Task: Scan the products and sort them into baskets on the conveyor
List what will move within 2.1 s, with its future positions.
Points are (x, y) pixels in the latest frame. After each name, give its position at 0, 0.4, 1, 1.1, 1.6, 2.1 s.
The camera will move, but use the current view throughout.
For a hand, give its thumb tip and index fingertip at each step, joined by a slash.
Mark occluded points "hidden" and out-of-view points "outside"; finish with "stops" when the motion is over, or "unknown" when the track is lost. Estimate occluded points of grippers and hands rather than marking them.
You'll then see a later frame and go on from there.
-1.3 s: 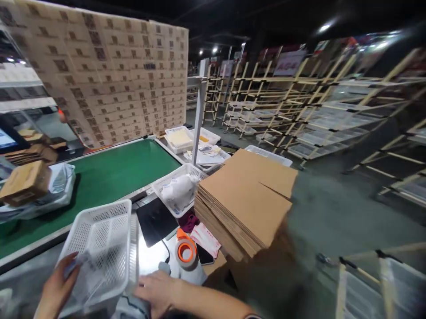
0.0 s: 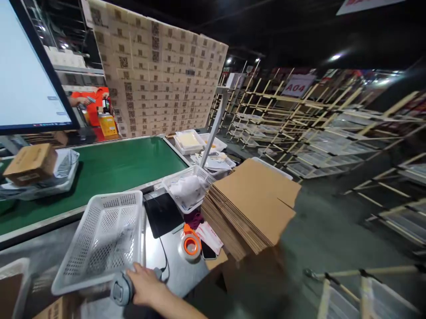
gray barcode scanner: (124, 289) (139, 279) (155, 272) (152, 273) (130, 278) (124, 272)
small cardboard box: (59, 310) (59, 310) outside outside (55, 279) (115, 231)
right hand: (131, 306)/(126, 279) (143, 289)/(145, 276) (162, 280)/(159, 270) (161, 282)/(158, 274) (149, 276)/(136, 270) (145, 272)/(139, 260)

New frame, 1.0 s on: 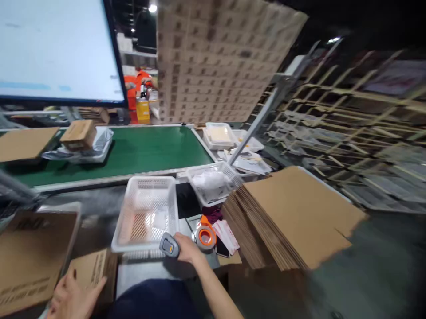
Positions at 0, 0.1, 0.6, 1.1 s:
gray barcode scanner: (171, 245) (169, 246) (154, 241) (151, 235)
small cardboard box: (93, 275) (90, 275) (100, 223) (142, 202)
left hand: (101, 269)/(79, 260) (93, 274)/(69, 269) (103, 234)/(58, 224) (143, 214)/(138, 193)
right hand: (175, 255)/(173, 246) (174, 256)/(172, 249) (167, 247)/(157, 238) (165, 242)/(160, 230)

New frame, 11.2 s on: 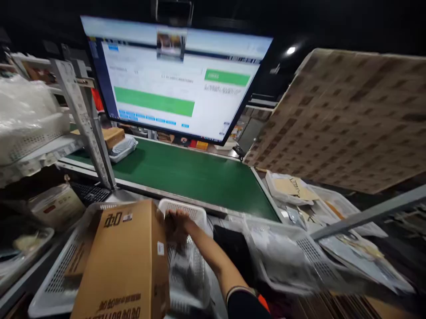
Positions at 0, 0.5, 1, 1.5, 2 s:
small cardboard box: hidden (218, 211) (195, 210) (177, 216) (177, 216)
long narrow cardboard box: (81, 248) (81, 248) (81, 248) (93, 234) (130, 223)

